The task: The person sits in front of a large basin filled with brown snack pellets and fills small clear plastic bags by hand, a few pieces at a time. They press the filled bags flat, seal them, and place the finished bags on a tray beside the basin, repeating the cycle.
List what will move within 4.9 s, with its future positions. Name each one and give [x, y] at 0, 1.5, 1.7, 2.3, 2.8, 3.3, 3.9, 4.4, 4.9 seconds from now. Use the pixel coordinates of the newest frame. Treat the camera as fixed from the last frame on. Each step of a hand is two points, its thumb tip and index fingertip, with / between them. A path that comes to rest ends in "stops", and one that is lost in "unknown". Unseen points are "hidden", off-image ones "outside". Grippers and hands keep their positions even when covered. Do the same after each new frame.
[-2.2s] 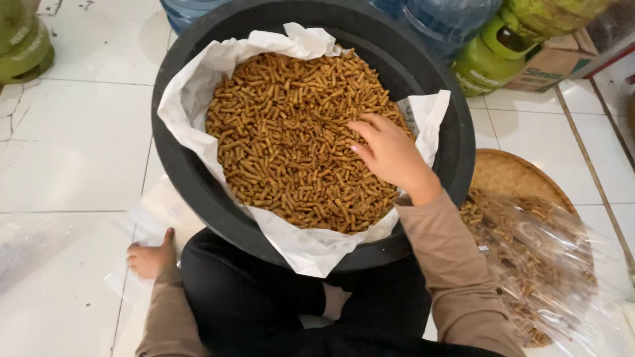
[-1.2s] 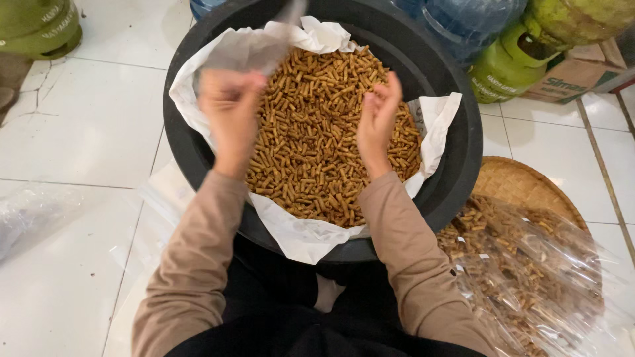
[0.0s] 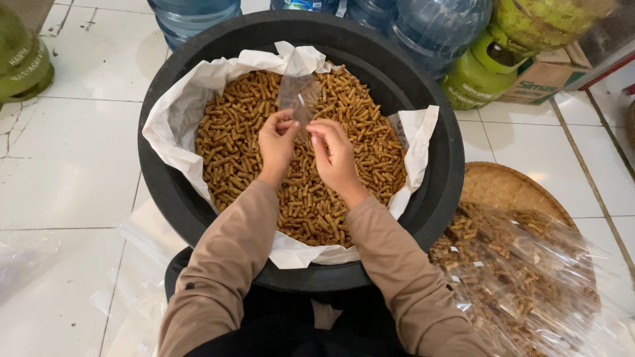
small clear plastic bag: [298, 94] [299, 151] [281, 130] [293, 128] [292, 121] [299, 130] [299, 130] [303, 129] [297, 126]
handful of brown snack pellets: hidden hidden hidden hidden hidden [356, 105] [284, 148] [288, 144] [282, 145]
left hand: [297, 122]/[294, 113] [294, 112]/[281, 103] [260, 100]/[250, 102] [251, 109]/[261, 119] [243, 117]/[267, 117] [253, 131]/[276, 130] [251, 134]/[277, 132] [254, 130]/[280, 127] [249, 132]/[274, 128]
right hand: [315, 138]/[310, 130] [285, 158]/[280, 121] [320, 147]/[308, 143] [360, 146]/[390, 129] [362, 185]/[355, 167] [357, 92]/[366, 85] [369, 96]/[349, 104] [305, 192]/[318, 166] [331, 152]/[335, 146]

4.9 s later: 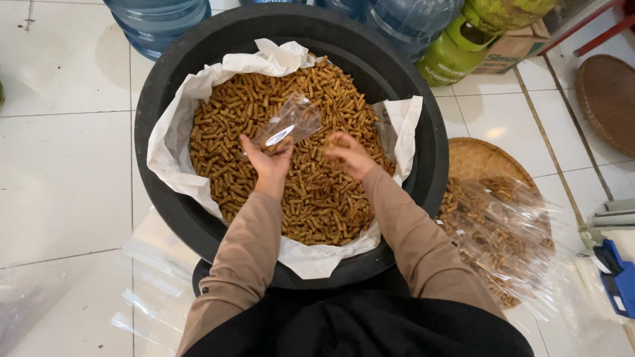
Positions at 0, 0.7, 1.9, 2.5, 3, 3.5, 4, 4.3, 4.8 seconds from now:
small clear plastic bag: [288, 125] [289, 126] [289, 123] [294, 134] [378, 132] [502, 188] [487, 195] hidden hidden
handful of brown snack pellets: [334, 152] [313, 114] hidden hidden hidden hidden hidden hidden hidden
left hand: [241, 137]/[263, 128] [240, 139]/[268, 129] [238, 140]/[262, 127] [253, 129]/[276, 117] [305, 152]/[310, 148] [274, 134]/[273, 128] [125, 229]/[99, 235] [178, 246]/[124, 283] [139, 265]/[135, 269]
right hand: [326, 150]/[329, 143] [338, 87]/[319, 107] [318, 110]/[322, 99] [324, 143]/[319, 131] [388, 170]/[397, 135] [498, 183]/[517, 175] [480, 188]/[486, 173] [494, 195]/[504, 186] [415, 172]/[420, 158]

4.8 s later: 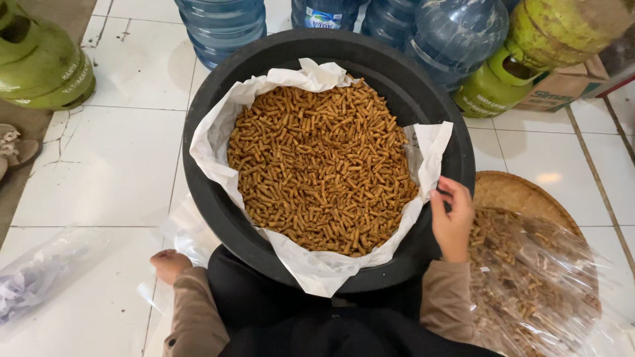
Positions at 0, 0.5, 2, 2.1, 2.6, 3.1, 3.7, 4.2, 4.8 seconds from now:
small clear plastic bag: [181, 230] [334, 202] [340, 181] [338, 183] [335, 161] [330, 127] [318, 162] [314, 152] [310, 131]
left hand: [168, 245]/[164, 248] [316, 222]/[314, 204] [348, 153]/[334, 157] [342, 148]/[331, 153] [320, 147]/[320, 137] [344, 159]/[346, 147] [310, 131]/[290, 127] [300, 125]/[287, 115] [272, 131]/[290, 127]
right hand: [434, 193]/[441, 180] [389, 156]/[384, 135] [382, 136]/[384, 131] [370, 141]/[372, 135] [337, 168]/[334, 160] [344, 154]/[342, 132] [314, 179]/[315, 141] [331, 161]/[332, 143] [301, 203]/[307, 173]

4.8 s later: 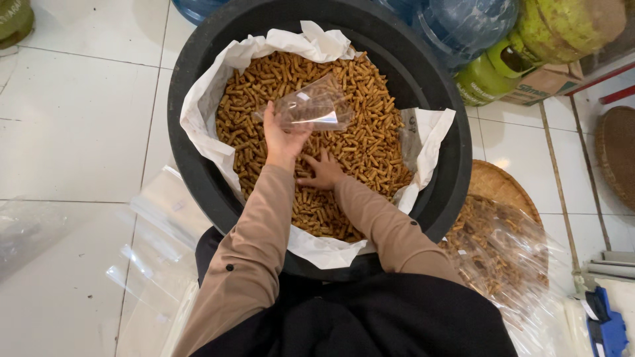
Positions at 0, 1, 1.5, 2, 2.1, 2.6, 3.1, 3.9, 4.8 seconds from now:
small clear plastic bag: [310, 106] [320, 114] [324, 115] [323, 99] [326, 103] [324, 122] [320, 115] [318, 113] [308, 118]
handful of brown snack pellets: hidden [389, 106] [308, 135] [305, 113] [315, 112] [310, 117] [302, 125] hidden hidden
handful of brown snack pellets: hidden hidden hidden hidden hidden hidden [395, 116] [349, 110] hidden
left hand: [269, 102]/[287, 100] [282, 115]/[302, 109] [286, 121]/[302, 118] [285, 109]/[292, 117] [285, 104]/[309, 106] [270, 106]/[303, 102] [269, 113]/[289, 111] [267, 119]/[294, 112] [284, 105]/[295, 101]
right hand: [294, 184]/[300, 151] [391, 93]/[396, 88] [380, 86]/[369, 90] [373, 128]/[377, 125] [373, 151]/[389, 142] [343, 223]/[336, 191] [399, 112]/[400, 103] [398, 86]/[361, 86] [336, 140]/[329, 117]

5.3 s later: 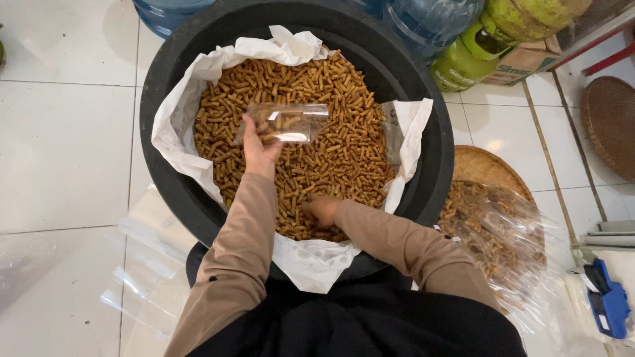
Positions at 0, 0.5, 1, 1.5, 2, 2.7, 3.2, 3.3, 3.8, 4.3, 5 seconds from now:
small clear plastic bag: [285, 123] [286, 117] [291, 118] [411, 129] [461, 211] [450, 223] hidden hidden hidden hidden hidden
small clear plastic bag: hidden hidden hidden hidden hidden hidden hidden hidden [144, 246] [350, 122] [343, 153]
left hand: [245, 118]/[258, 111] [246, 122]/[259, 114] [257, 123]/[275, 116] [314, 148]/[317, 148] [279, 135]/[279, 135] [285, 126]/[287, 123] [145, 208]/[84, 233] [173, 222]/[114, 249] [110, 254]/[105, 253] [313, 159]/[323, 147] [325, 146]/[327, 141]
right hand: [317, 233]/[304, 211] [340, 118]/[344, 110] [329, 120]/[321, 112] [417, 169]/[433, 128] [454, 226]/[453, 196] [437, 231]/[436, 212] [457, 178]/[464, 163] [405, 169]/[408, 151] [314, 162]/[311, 148] [374, 125]/[365, 115] [376, 113]/[381, 107]

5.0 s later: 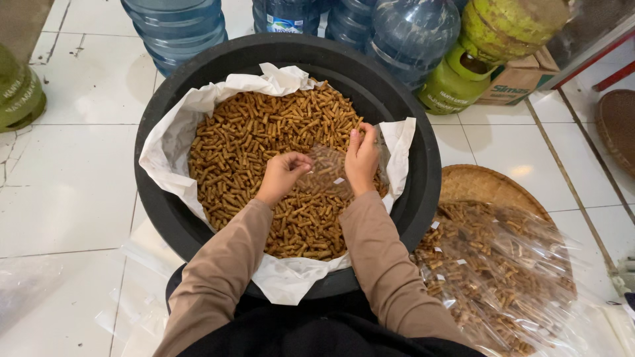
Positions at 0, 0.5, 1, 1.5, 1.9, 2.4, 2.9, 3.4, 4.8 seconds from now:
small clear plastic bag: [327, 172] [316, 172] [252, 138] [274, 130] [304, 127] [306, 162] [249, 146] [273, 138] [271, 137]
left hand: [310, 166]/[312, 161] [296, 148]/[296, 163] [279, 138]/[274, 142] [296, 152]/[275, 125] [313, 182]/[308, 135] [311, 157]/[296, 140] [219, 132]/[207, 139] [231, 140]/[256, 135] [239, 144]/[260, 139]
right hand: [354, 131]/[361, 126] [351, 135]/[365, 123] [287, 168]/[281, 154] [306, 159]/[301, 135] [307, 151]/[311, 123] [289, 158]/[296, 128] [315, 224]/[323, 209] [310, 263]/[306, 242] [266, 113]/[274, 103]

